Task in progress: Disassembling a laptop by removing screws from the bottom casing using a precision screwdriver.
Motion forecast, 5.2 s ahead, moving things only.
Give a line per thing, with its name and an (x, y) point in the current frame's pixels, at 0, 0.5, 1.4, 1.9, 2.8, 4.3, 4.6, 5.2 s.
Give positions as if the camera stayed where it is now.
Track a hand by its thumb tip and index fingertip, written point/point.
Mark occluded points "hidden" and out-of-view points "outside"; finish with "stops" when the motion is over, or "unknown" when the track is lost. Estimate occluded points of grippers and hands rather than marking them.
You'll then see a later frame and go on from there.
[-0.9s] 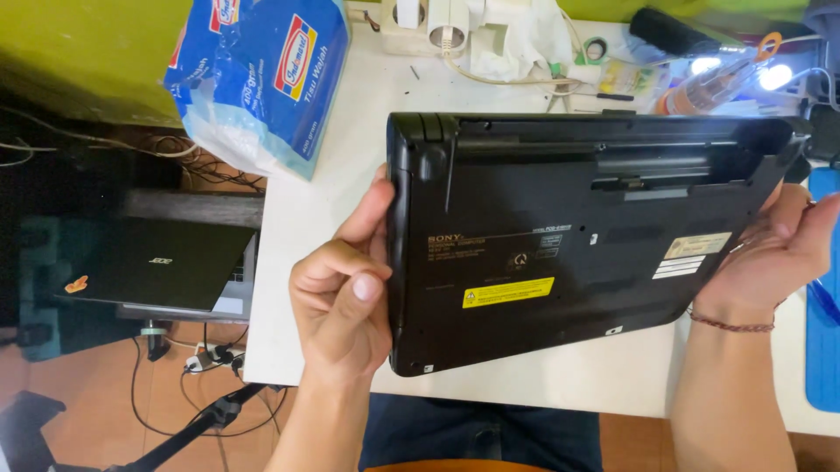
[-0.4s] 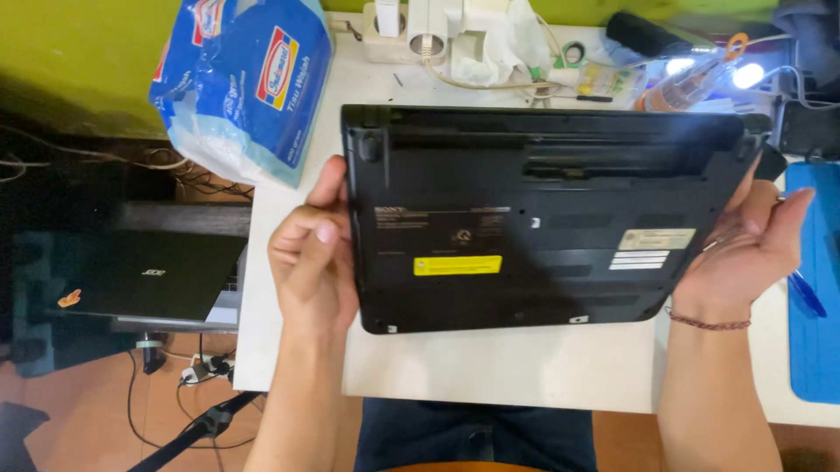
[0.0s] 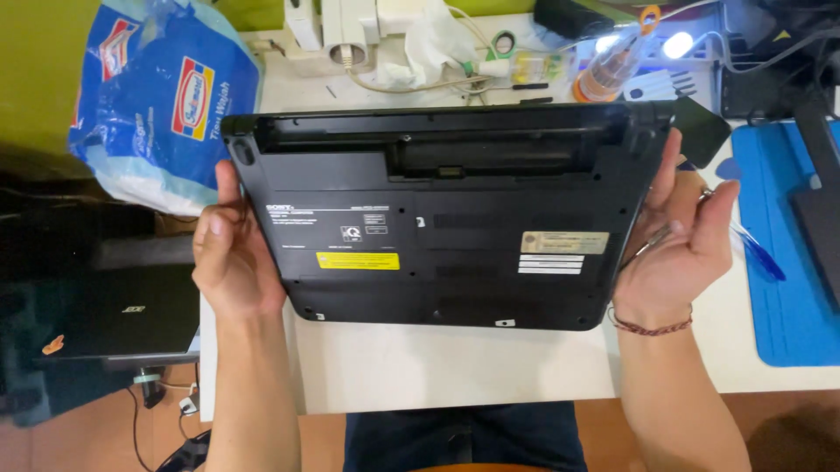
silver precision screwdriver: (660, 235) (656, 234) (628, 219) (632, 223) hidden hidden hidden hidden
left hand: (220, 221)/(237, 224) (237, 202)/(248, 215) (247, 205)/(262, 204) (258, 203)/(273, 204) (221, 211)/(234, 211) (186, 255)/(209, 261) (196, 245)/(224, 240) (203, 241)/(216, 243)
right hand: (730, 186)/(673, 238) (719, 176)/(672, 223) (688, 158)/(646, 200) (694, 159)/(652, 198) (688, 150)/(658, 196) (691, 148)/(659, 189) (687, 145)/(658, 190) (706, 150)/(672, 194)

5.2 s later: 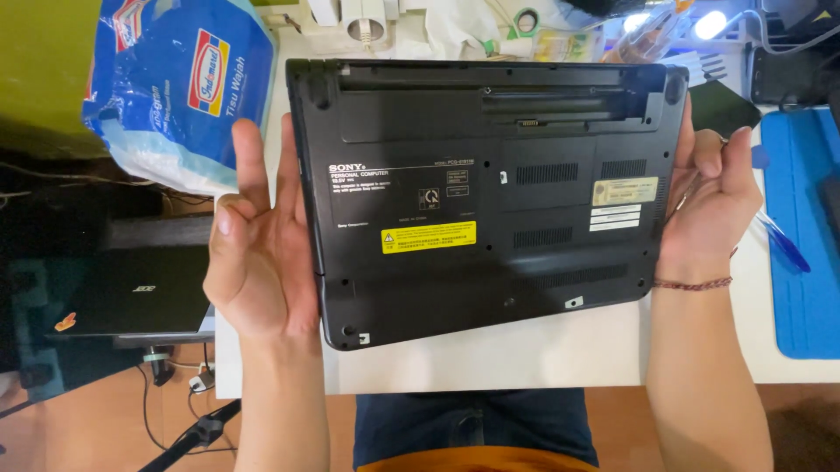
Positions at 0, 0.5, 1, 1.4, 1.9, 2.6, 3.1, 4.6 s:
black Sony laptop: (488, 199) (497, 201) (504, 200) (505, 199) (500, 206) (500, 206) (470, 211) (466, 226)
silver precision screwdriver: hidden (703, 201) (718, 204) (718, 209) (717, 200) (716, 196) hidden hidden
left hand: (233, 215)/(245, 217) (237, 225)/(250, 227) (240, 224)/(253, 222) (257, 226)/(262, 224) (264, 234)/(277, 238) (258, 240)/(268, 241) (274, 231)/(275, 240) (343, 215)/(330, 217)
right hand: (746, 133)/(707, 179) (769, 134)/(723, 181) (784, 133)/(740, 182) (787, 137)/(745, 187) (784, 144)/(731, 192) (780, 143)/(727, 189) (727, 139)/(692, 190) (634, 158)/(613, 200)

